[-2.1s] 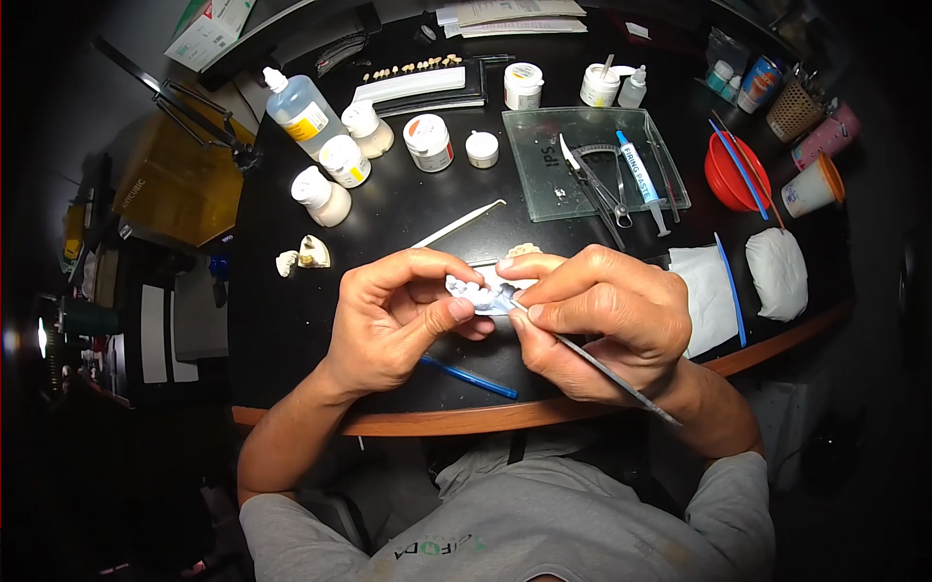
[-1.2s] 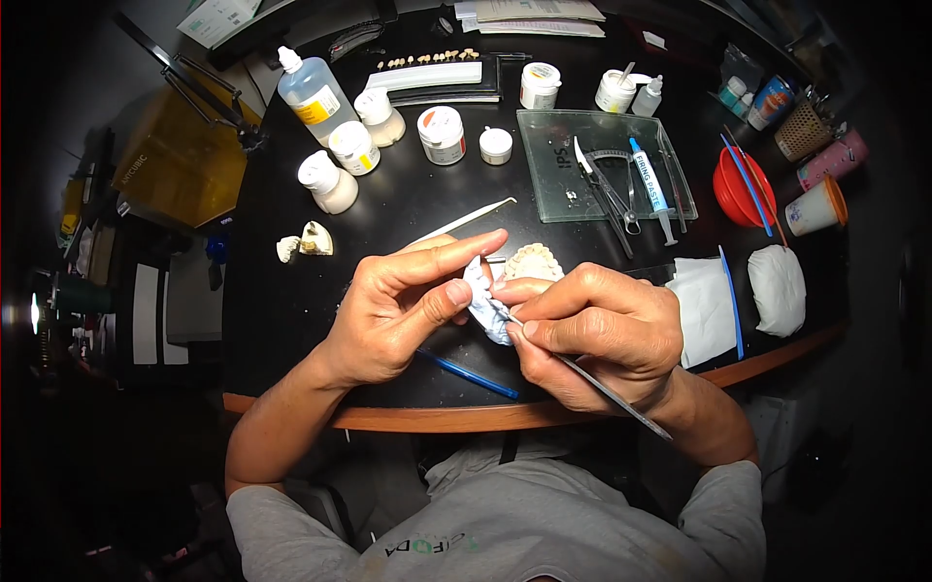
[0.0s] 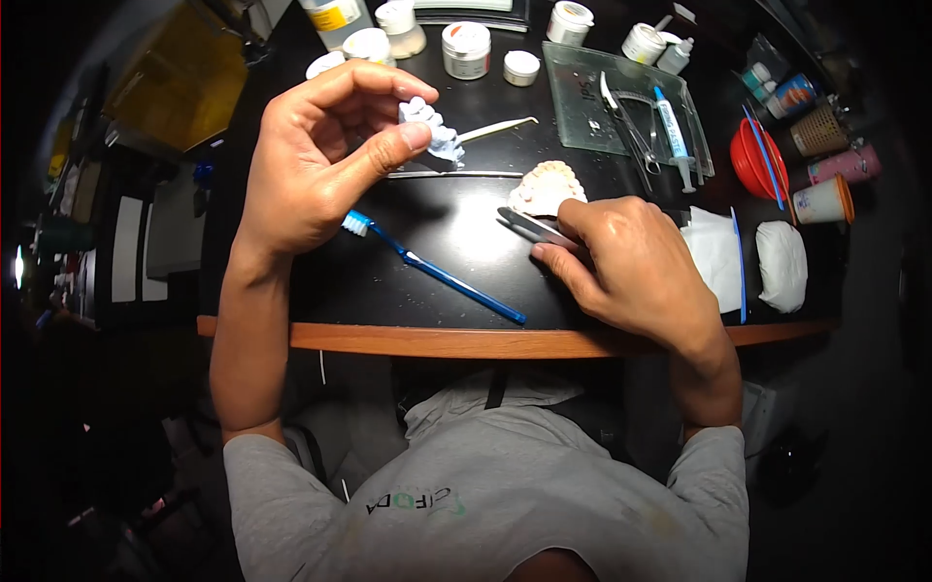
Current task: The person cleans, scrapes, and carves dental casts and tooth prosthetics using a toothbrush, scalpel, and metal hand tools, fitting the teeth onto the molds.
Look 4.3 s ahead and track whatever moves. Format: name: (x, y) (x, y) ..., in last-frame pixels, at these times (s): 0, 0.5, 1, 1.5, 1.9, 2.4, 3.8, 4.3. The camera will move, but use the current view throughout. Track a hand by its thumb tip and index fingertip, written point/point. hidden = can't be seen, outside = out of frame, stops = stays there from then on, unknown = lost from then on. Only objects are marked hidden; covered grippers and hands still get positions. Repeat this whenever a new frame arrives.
pale blue dental cast: (433, 131) (377, 303) (397, 296) (393, 283) (391, 282) (358, 264) (463, 85) (547, 156)
blue toothbrush: (428, 268) (428, 268) (439, 250) (464, 329) (441, 312) (482, 301) (495, 290) (495, 290)
small yellowish tooth crown: hidden hidden hidden (565, 288) (565, 288) hidden hidden (579, 150)
left hand: (423, 137)/(429, 101) (376, 324)/(354, 310) (389, 329)/(376, 321) (385, 314)/(369, 310) (382, 314)/(371, 312) (356, 292)/(338, 293) (437, 74)/(449, 52) (518, 138)/(533, 115)
right hand: (549, 250)/(577, 245) (553, 256)/(572, 253) (483, 287)/(491, 279) (557, 377)/(531, 350) (516, 360)/(486, 328) (528, 346)/(516, 318) (582, 188)/(595, 162) (591, 151)/(586, 139)

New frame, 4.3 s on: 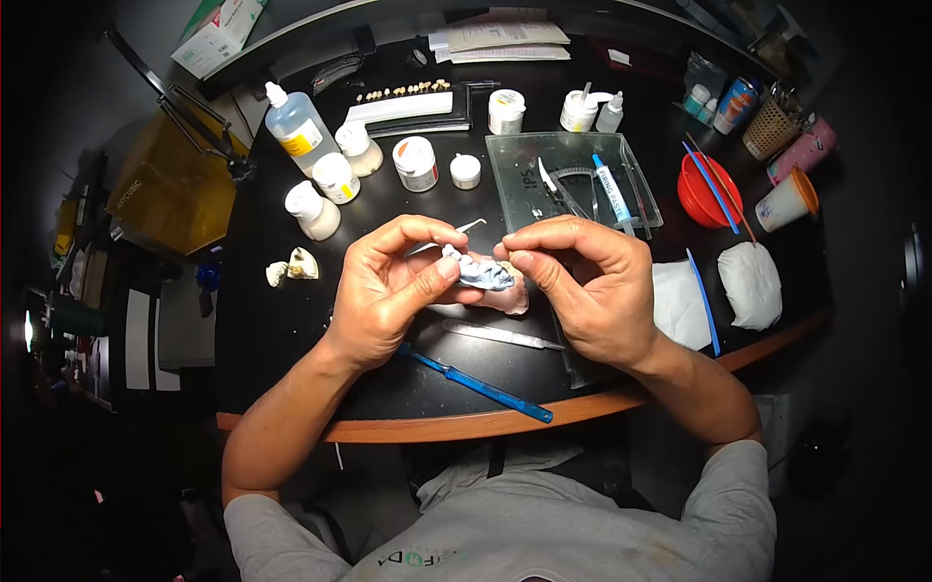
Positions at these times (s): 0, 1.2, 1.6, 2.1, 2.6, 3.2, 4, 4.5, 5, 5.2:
pale blue dental cast: (479, 271) (484, 285) (494, 289) (495, 289) (498, 294) (498, 298) (492, 290) stops
small yellowish tooth crown: (504, 260) (484, 277) (487, 281) (487, 280) (488, 289) (491, 294) (503, 296) stops
left hand: (451, 261)/(463, 236) (455, 272)/(467, 248) (460, 276)/(471, 253) (459, 271)/(470, 253) (475, 306)/(473, 275) (477, 313)/(485, 291) (488, 312)/(499, 258) stops
right hand: (513, 259)/(507, 250) (501, 306)/(496, 279) (492, 318)/(496, 279) (483, 322)/(494, 279) (505, 309)/(503, 282) (512, 307)/(511, 286) (511, 296)/(508, 287) (510, 297)/(505, 287) (510, 311)/(509, 303) (506, 308)/(504, 287)

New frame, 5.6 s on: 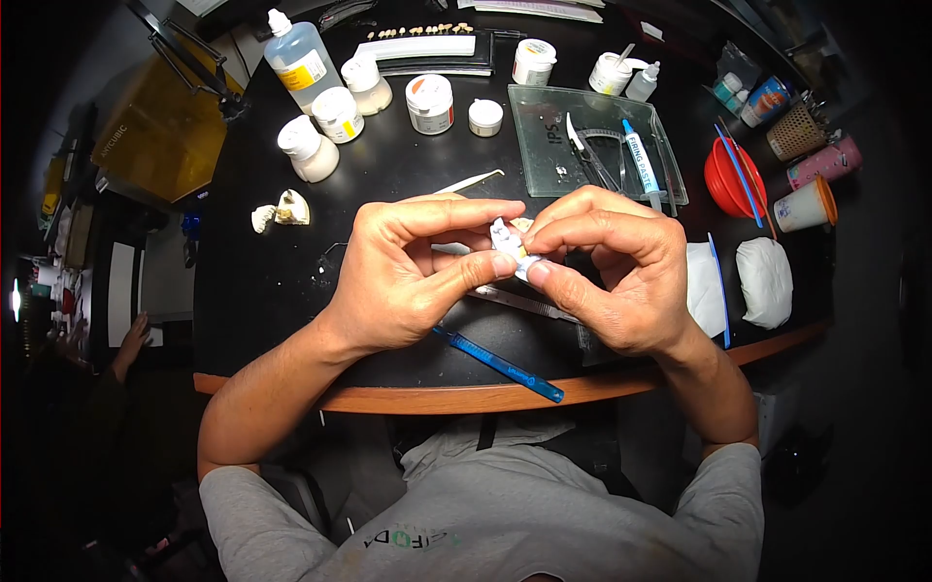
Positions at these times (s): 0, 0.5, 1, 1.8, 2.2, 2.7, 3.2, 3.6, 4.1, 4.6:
pale blue dental cast: (514, 249) (518, 245) (528, 241) (529, 246) (529, 234) (528, 234) (521, 227) (516, 231) (475, 191) (407, 378)
metal scalpel: (527, 304) (527, 304) (527, 304) (527, 304) (527, 304) (527, 304) (527, 304) (527, 304) (527, 304) (525, 326)
small yellowish tooth crown: (521, 250) (521, 246) (522, 261) (522, 264) (524, 255) hidden hidden hidden (528, 333) (528, 333)
left hand: (504, 264)/(519, 208) (503, 260)/(513, 207) (500, 270)/(505, 252) (504, 286)/(496, 284) (502, 276)/(497, 268) (497, 282)/(493, 270) (486, 273)/(481, 257) (496, 266)/(474, 228) (450, 222)/(423, 179) (404, 399)/(381, 386)
right hand: (532, 275)/(529, 251) (531, 267)/(530, 233) (535, 262)/(538, 217) (538, 278)/(544, 236) (544, 263)/(545, 239) (541, 271)/(537, 253) (559, 321)/(559, 318) (549, 347)/(560, 338) (573, 322)/(581, 299) (572, 316)/(577, 308)

